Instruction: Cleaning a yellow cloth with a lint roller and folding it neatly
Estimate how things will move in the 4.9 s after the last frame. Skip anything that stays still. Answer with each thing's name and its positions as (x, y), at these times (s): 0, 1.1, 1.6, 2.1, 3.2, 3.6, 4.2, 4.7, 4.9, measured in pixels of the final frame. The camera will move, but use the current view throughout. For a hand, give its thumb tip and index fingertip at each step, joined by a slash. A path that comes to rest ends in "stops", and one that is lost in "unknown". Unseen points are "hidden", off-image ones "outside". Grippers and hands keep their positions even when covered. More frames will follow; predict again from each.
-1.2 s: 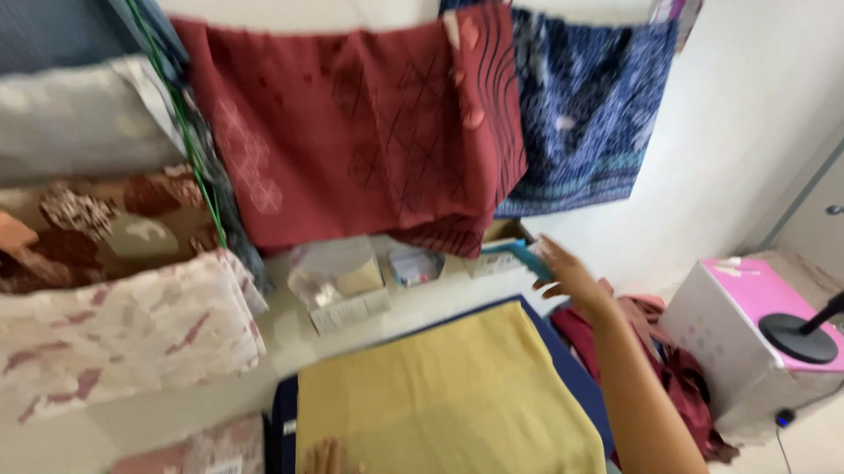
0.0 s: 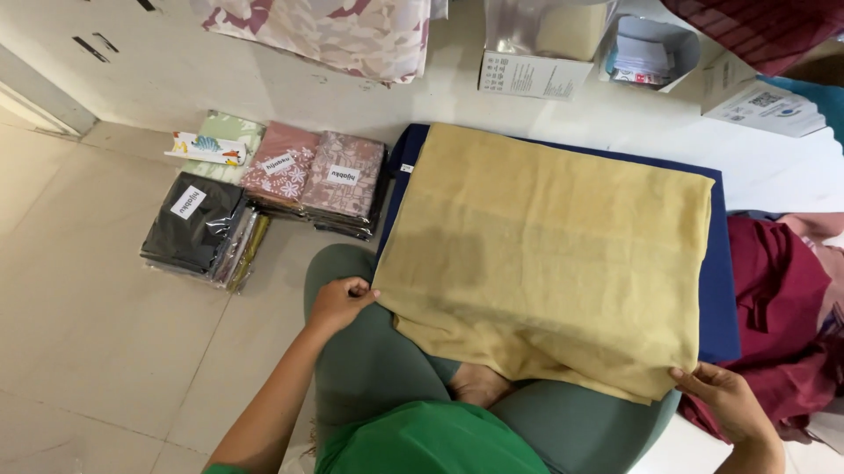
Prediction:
yellow cloth: (547, 261) (546, 254) (545, 240) (527, 250) (531, 239) (542, 234) (554, 239) stops
blue lint roller: (807, 95) (807, 95) (807, 95) (807, 95) (807, 95) (807, 95) (830, 76) (497, 250) (463, 179)
left hand: (375, 295)/(366, 297) (369, 283)/(371, 281) (402, 112)/(403, 110) (429, 116)/(422, 119) (398, 255)/(384, 254) (406, 246)/(389, 231) (420, 220)/(415, 200) (416, 216)/(408, 195) (411, 212)/(407, 195)
right hand: (678, 374)/(671, 378) (713, 378)/(701, 374) (829, 212)/(819, 207) (719, 175)/(723, 187) (664, 329)/(661, 348) (715, 348)/(734, 349) (839, 91)/outside (516, 288)/(523, 257) (475, 211)/(476, 186)

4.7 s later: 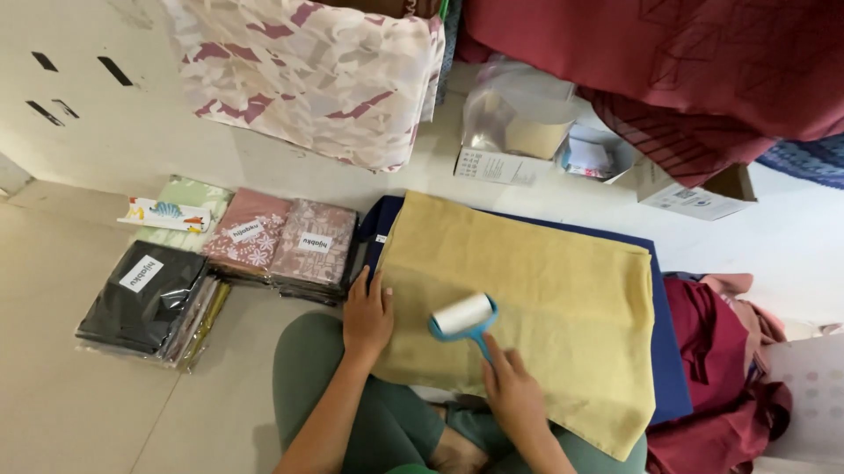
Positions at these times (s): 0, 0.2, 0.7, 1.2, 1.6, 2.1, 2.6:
blue lint roller: (468, 325) (433, 256) (478, 332) (492, 236) (520, 332) (546, 266) (560, 345)
right hand: (488, 363)/(493, 332) (444, 286)/(445, 263) (489, 376)/(490, 348) (496, 267)/(503, 245) (529, 384)/(540, 353) (547, 302)/(562, 279) (562, 397)/(580, 367)

